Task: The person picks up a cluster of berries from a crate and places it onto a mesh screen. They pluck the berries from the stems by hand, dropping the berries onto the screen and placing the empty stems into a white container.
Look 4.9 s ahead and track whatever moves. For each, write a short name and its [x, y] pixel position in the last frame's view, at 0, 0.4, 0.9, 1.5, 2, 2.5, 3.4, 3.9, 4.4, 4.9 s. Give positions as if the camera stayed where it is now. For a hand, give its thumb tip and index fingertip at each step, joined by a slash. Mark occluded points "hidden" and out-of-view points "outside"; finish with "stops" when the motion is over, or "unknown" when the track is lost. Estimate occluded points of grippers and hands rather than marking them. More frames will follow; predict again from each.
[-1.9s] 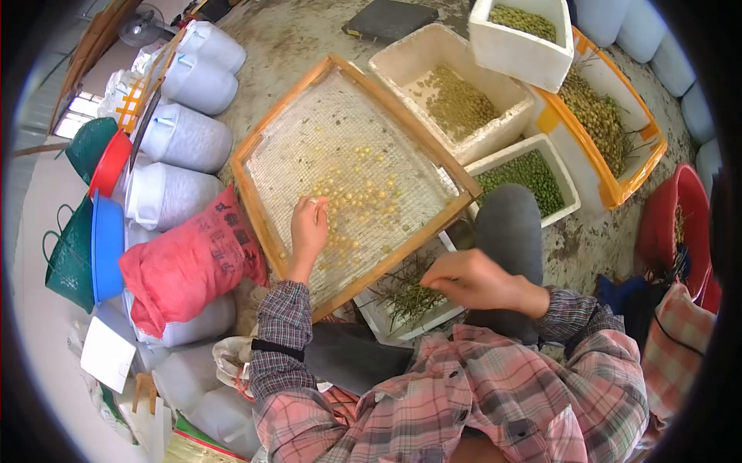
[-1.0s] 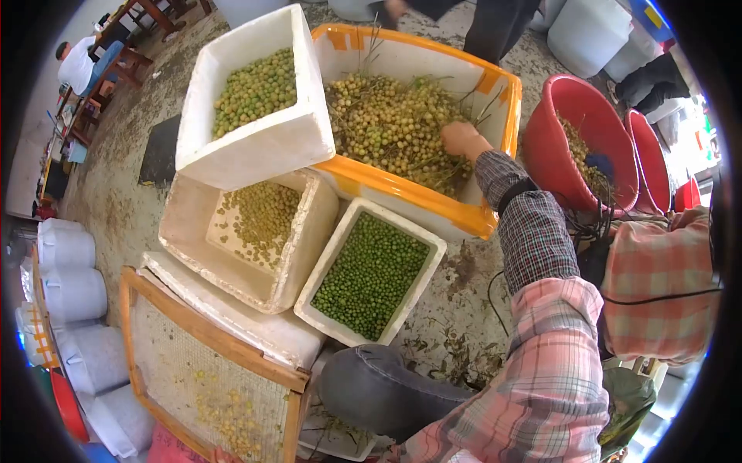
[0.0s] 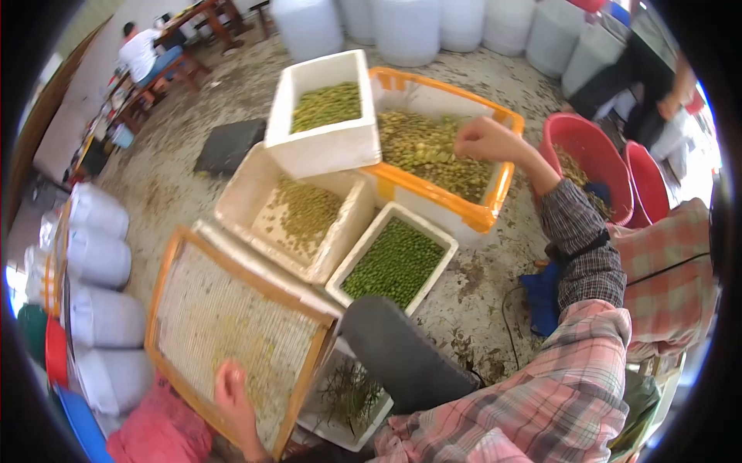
small berry sprig: [441, 145] [231, 387] [236, 399] [233, 395] [234, 424] [228, 421] [232, 416] [243, 414] [243, 408] [238, 417]
left hand: [235, 375]/[230, 363] [208, 386]/[208, 360] [215, 386]/[232, 392] [215, 383]/[236, 398] [217, 406]/[232, 428] [210, 410]/[236, 425] [215, 409]/[222, 391] [222, 406]/[235, 392] [232, 400]/[238, 391] [231, 411]/[228, 392]
right hand: [459, 150]/[461, 155] [248, 380]/[260, 380] [237, 403]/[249, 399] [239, 400]/[252, 401] [267, 400]/[273, 392] [234, 422]/[233, 415] [247, 418]/[239, 416] [248, 411]/[245, 408] [232, 399]/[236, 397] [239, 416]/[231, 413]

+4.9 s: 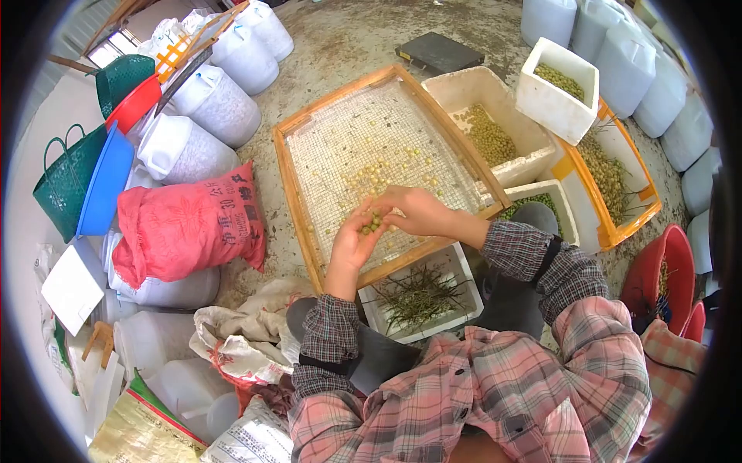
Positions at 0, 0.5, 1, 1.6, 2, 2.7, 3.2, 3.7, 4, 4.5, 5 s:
small berry sprig: [372, 222] [374, 225] [374, 216] [371, 217] [377, 217] [374, 206] [383, 215] [422, 270] hidden hidden hidden
left hand: [367, 214]/[371, 199] [373, 216]/[377, 202] [372, 208]/[373, 196] [364, 200]/[374, 191] [362, 196]/[375, 194] [366, 193]/[376, 200] [376, 215]/[375, 206] [378, 214]/[377, 220] [373, 225]/[369, 227] [377, 231]/[373, 230] [396, 226]/[388, 232]
right hand: [387, 217]/[380, 210] [383, 216]/[378, 217] [384, 207]/[385, 205] [376, 205]/[371, 202] [378, 196]/[376, 196] [373, 199]/[371, 195] [402, 228]/[405, 230] [444, 277]/[436, 269] [530, 197]/[523, 195] [615, 190]/[613, 188] [609, 225]/[609, 218]

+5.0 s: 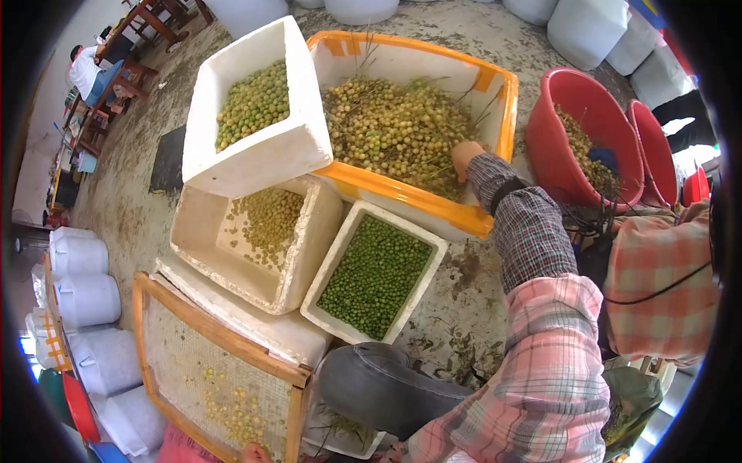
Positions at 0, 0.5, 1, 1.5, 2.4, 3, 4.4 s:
large branched berry cluster: [438, 156] [426, 155] [427, 135] [440, 84] [207, 449] [233, 430] [235, 421]
left hand: [259, 447]/[261, 451] [254, 459]/[258, 459] outside outside outside/[221, 457] outside/[227, 457] [250, 447]/[246, 439]
right hand: [466, 171]/[460, 159] [439, 172]/[438, 166] [454, 126]/[449, 120] [462, 59]/[457, 52] [190, 454]/[206, 454] [223, 427]/[208, 416] [267, 459]/[270, 458]

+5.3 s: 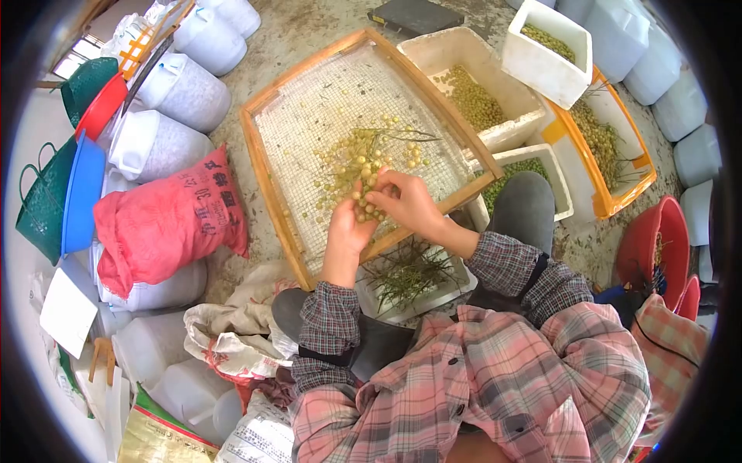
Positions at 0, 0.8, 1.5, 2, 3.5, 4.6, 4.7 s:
left hand: [353, 184]/[371, 179] [368, 187]/[368, 186] [367, 187]/[372, 187] [374, 188]/[376, 190] [356, 187]/[378, 185] [364, 202]/[370, 203] [362, 203]/[369, 206]
right hand: [370, 198]/[379, 194] [378, 191]/[391, 202] [386, 193]/[389, 200] [384, 195]/[396, 209] [380, 220]/[380, 217] [393, 205]/[391, 211] [394, 209]/[392, 215]

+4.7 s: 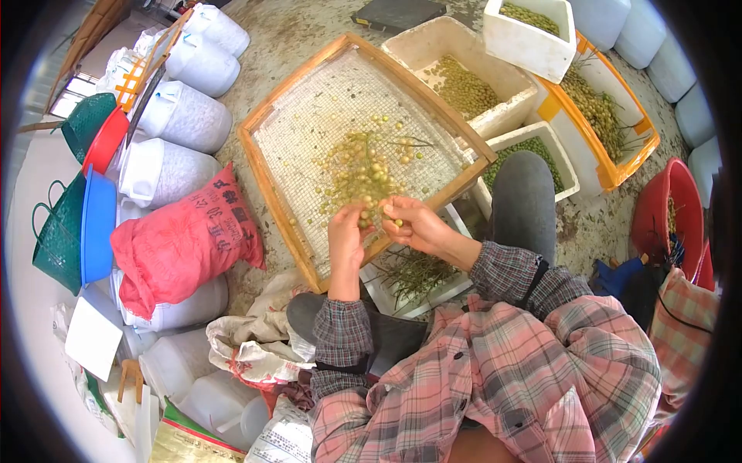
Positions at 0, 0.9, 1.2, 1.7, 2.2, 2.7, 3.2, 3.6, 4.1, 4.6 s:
large branched berry cluster: [368, 185] [373, 174] [353, 180] [347, 178] [351, 189] [350, 193] [349, 170] [343, 156] [343, 163] [335, 157]
left hand: [359, 204]/[366, 205] [371, 163]/[359, 157] [334, 175]/[335, 171] [325, 187]/[324, 177] [340, 220]/[344, 208] [317, 180]/[321, 174] [303, 178]/[309, 172] [312, 141]/[333, 130] [316, 156]/[334, 165] [296, 148]/[311, 151]
right hand: [387, 206]/[387, 211] [408, 140]/[404, 140] [547, 91]/[539, 86] [502, 99]/[497, 93] [322, 157]/[319, 153] [354, 163]/[336, 165] [341, 137]/[340, 135] [332, 112]/[335, 132] [339, 139]/[340, 151] [335, 141]/[341, 151]

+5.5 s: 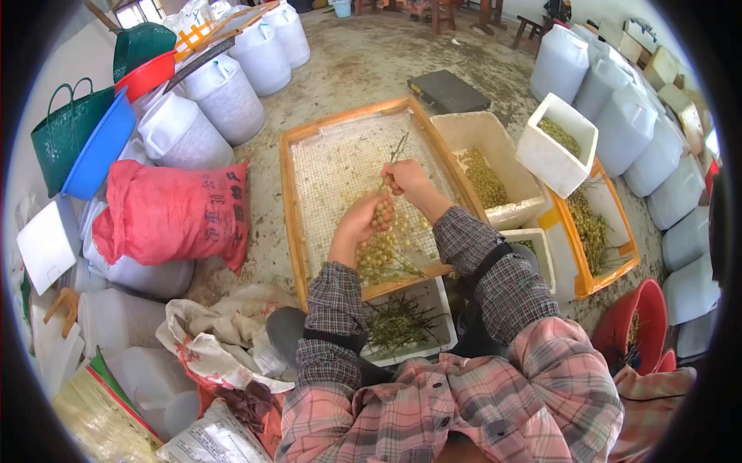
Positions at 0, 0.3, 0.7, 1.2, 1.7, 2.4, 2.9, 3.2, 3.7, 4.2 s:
large branched berry cluster: [384, 203] [402, 175] [401, 173] [401, 188] [386, 319] hidden hidden hidden hidden hidden
left hand: [386, 189]/[388, 201] [377, 205]/[377, 219] [363, 209]/[367, 203] [375, 200]/[379, 197] [362, 221]/[360, 219] [345, 212]/[351, 212] [357, 206]/[357, 209] [353, 208]/[355, 211] [380, 194]/[378, 196] [393, 188]/[394, 185]
right hand: [385, 166]/[384, 174] [409, 151]/[407, 157] [409, 153]/[404, 166] [409, 167]/[402, 180] [401, 328]/[409, 322] [398, 226]/[394, 234] [418, 199]/[411, 207] [424, 197]/[415, 206] [434, 200]/[427, 211] [413, 196]/[408, 191]

